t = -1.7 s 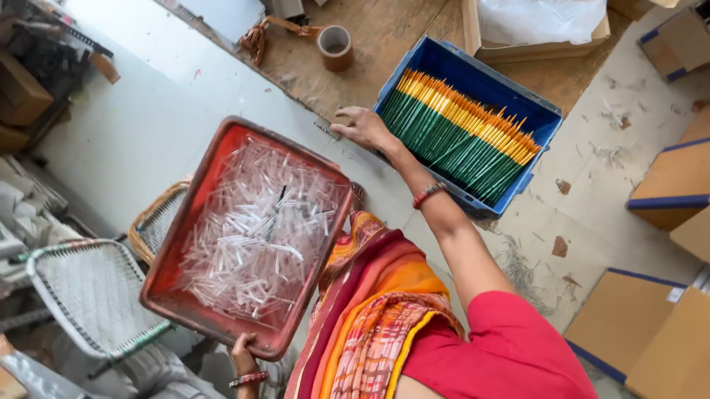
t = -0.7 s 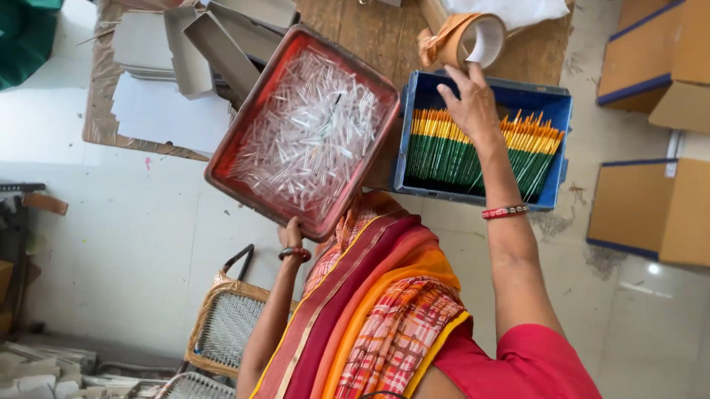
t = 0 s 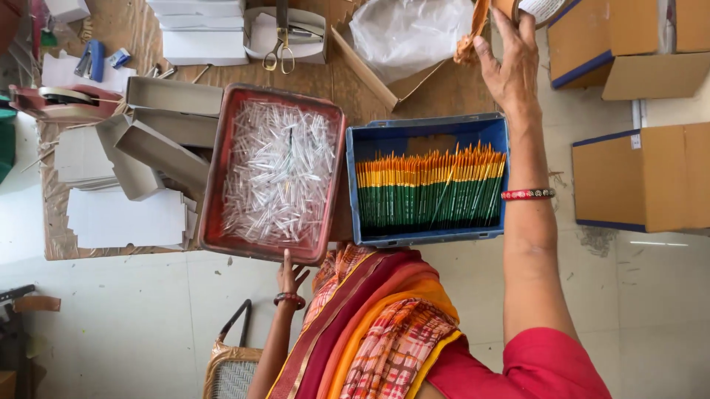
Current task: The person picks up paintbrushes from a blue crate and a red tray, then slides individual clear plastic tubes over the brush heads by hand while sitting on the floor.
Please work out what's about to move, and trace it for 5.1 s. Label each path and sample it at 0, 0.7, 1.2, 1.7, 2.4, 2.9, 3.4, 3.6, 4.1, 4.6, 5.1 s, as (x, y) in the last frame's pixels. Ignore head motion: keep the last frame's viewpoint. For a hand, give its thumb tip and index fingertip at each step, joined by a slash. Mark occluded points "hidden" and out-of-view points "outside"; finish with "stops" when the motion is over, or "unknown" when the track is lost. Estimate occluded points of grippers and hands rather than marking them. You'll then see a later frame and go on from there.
red plastic tray of clear tubes: (274, 174) (288, 122) stops
brown tape roll with crumpled tape tail: (521, 8) (459, 48) stops
small open cardboard box: hidden outside outside outside (523, 266) (468, 194) stops
left hand: (284, 252)/(294, 254) (316, 257)/(314, 266) unknown
right hand: (474, 42)/(495, 10) (461, 8)/(463, 13) outside outside (547, 265)/(552, 275) (471, 245)/(471, 241) (412, 283)/(414, 283) (389, 311)/(390, 305) (365, 268)/(366, 264) (365, 237)/(366, 232) (340, 160)/(340, 155)

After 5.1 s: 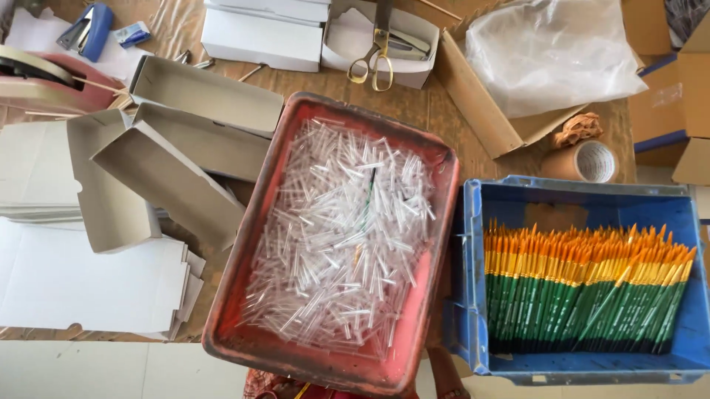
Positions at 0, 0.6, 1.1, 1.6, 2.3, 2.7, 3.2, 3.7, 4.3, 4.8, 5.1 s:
red plastic tray of clear tubes: (333, 244) (333, 244) (333, 244) (333, 244) (365, 218) (367, 218) (347, 276) (245, 327) (279, 370) (359, 358) (366, 334)
left hand: (290, 291)/(299, 260) (348, 349)/(361, 331) (379, 346)/(382, 327) (365, 346)/(347, 340) (361, 361)/(355, 352) outside/(353, 374) outside/(334, 373) outside outside (229, 387)/(252, 377) (249, 347)/(266, 332)
right hand: (391, 208)/(390, 201) (373, 343)/(368, 325) (340, 384)/(337, 350) outside/(332, 376) (445, 339)/(457, 312) (449, 361)/(477, 312) outside/(446, 380) (363, 332)/(352, 320) (375, 335)/(376, 320) (461, 349)/(452, 339) (494, 337)/(476, 333)

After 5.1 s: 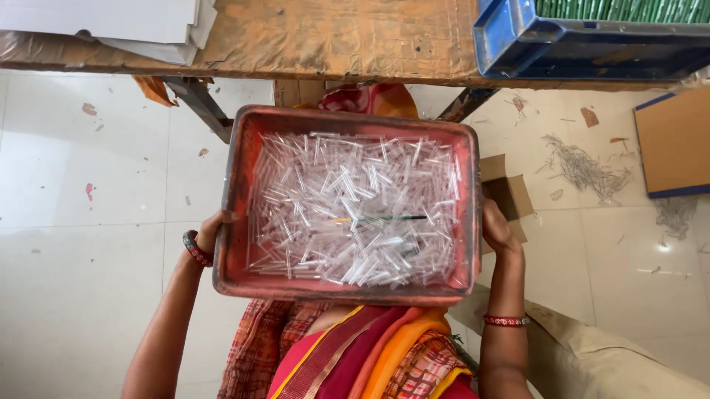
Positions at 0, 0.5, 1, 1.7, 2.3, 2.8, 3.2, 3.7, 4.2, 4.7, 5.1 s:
red plastic tray of clear tubes: (348, 205) (322, 197) (316, 186) (322, 169) (320, 181) stops
bunch of green paintbrushes: hidden hidden (555, 3) outside outside outside (404, 58) (434, 156) (439, 177) (436, 183) (434, 185)
left hand: (231, 216)/(249, 214) (230, 173)/(212, 165) (224, 162)/(205, 159) (235, 167)/(218, 167) (236, 179)/(219, 178) (242, 183)/(223, 182) (259, 171)/(230, 135) (377, 234)/(404, 197) (352, 228)/(368, 192) (324, 219)/(328, 182) (338, 193)/(337, 193)
right hand: (477, 202)/(461, 205) (476, 169)/(472, 162) (514, 12)/(563, 5) outside outside outside (379, 56)/(389, 53) (399, 164)/(408, 160) (409, 174)/(434, 160) (409, 178)/(449, 158) (403, 184)/(446, 160)

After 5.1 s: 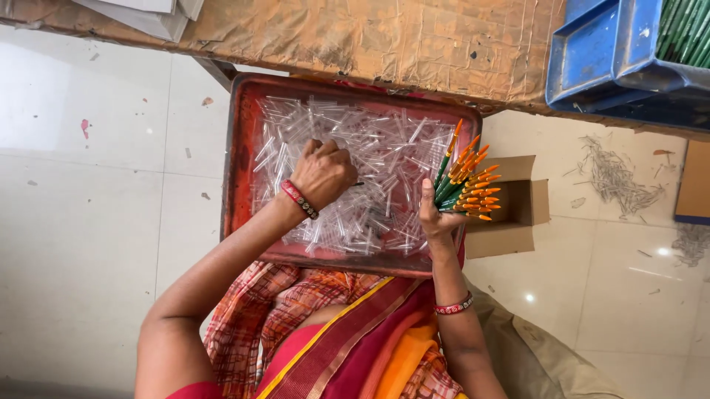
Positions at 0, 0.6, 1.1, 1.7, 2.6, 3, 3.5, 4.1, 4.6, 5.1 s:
bunch of green paintbrushes: (460, 188) (530, 204) (532, 213) (514, 196) (448, 192) (431, 172) (412, 183) (424, 177) (423, 230) (411, 236)
green paintbrush with orange tip: hidden hidden (462, 174) (474, 188) (474, 188) hidden hidden hidden hidden hidden
left hand: (350, 175)/(348, 174) (404, 200)/(404, 184) (405, 236)/(421, 234) (431, 171)/(445, 131) (374, 188)/(396, 159) (348, 196)/(371, 165) (391, 170)/(393, 158) (393, 237)/(400, 221) (327, 278)/(350, 283) (318, 259)/(344, 261)
right hand: (425, 180)/(480, 162) (482, 181)/(489, 182) (488, 183)/(495, 182) (465, 179)/(494, 181) (428, 179)/(453, 172) (395, 198)/(400, 193) (379, 214)/(383, 206) (389, 226)/(394, 214) (390, 250)/(398, 241) (381, 257)/(388, 246)

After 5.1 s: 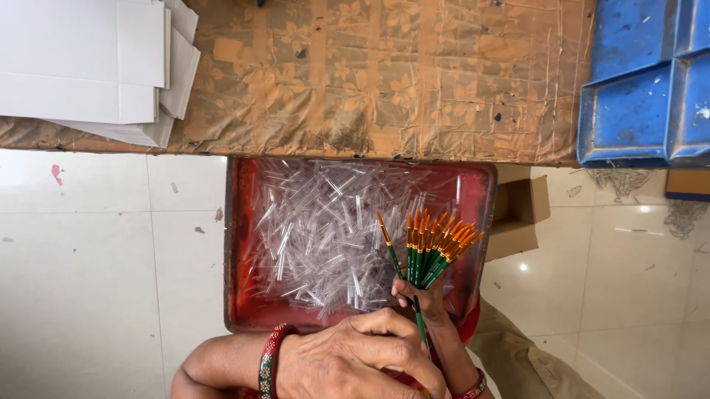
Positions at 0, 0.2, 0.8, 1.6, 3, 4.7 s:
bunch of green paintbrushes: (428, 254) (424, 240) (436, 217) (439, 231) (450, 237) (444, 242)
left hand: outside outside (469, 236)/(463, 219) outside (465, 275)/(462, 259) unknown
right hand: (398, 281)/(403, 263) (390, 268)/(397, 252) (391, 253)/(402, 230) (408, 268)/(408, 252) (404, 274)/(421, 240) (411, 276)/(414, 272)

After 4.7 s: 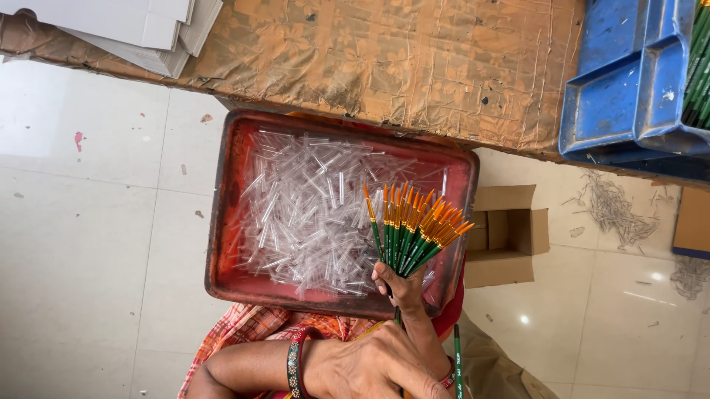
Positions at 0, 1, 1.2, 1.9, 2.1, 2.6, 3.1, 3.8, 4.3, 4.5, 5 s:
bunch of green paintbrushes: (413, 235) (459, 228) (477, 242) (482, 241) (468, 245) (457, 250) (465, 241) (469, 236) (467, 246) (469, 240) (462, 228)
green paintbrush with orange tip: hidden hidden (447, 220) (443, 235) (427, 236) (404, 244) (402, 252) (388, 239) stops
green paintbrush with orange tip: hidden hidden hidden hidden hidden (427, 240) (434, 235) (437, 221) (416, 242) stops
clear plastic tube: hidden hidden hidden hidden hidden (390, 177) (410, 204) (398, 193) stops
clear plastic tube: hidden hidden hidden hidden hidden hidden hidden hidden (398, 168) (409, 197) (417, 202)
right hand: (380, 263)/(383, 261) (417, 238)/(424, 236) (432, 236)/(436, 238) (436, 245)/(437, 234) (422, 250)/(424, 241) (407, 258)/(411, 248) (412, 257)/(413, 248) (428, 238)/(430, 232) (412, 259)/(413, 248) (412, 253)/(415, 244) (420, 232)/(423, 225)

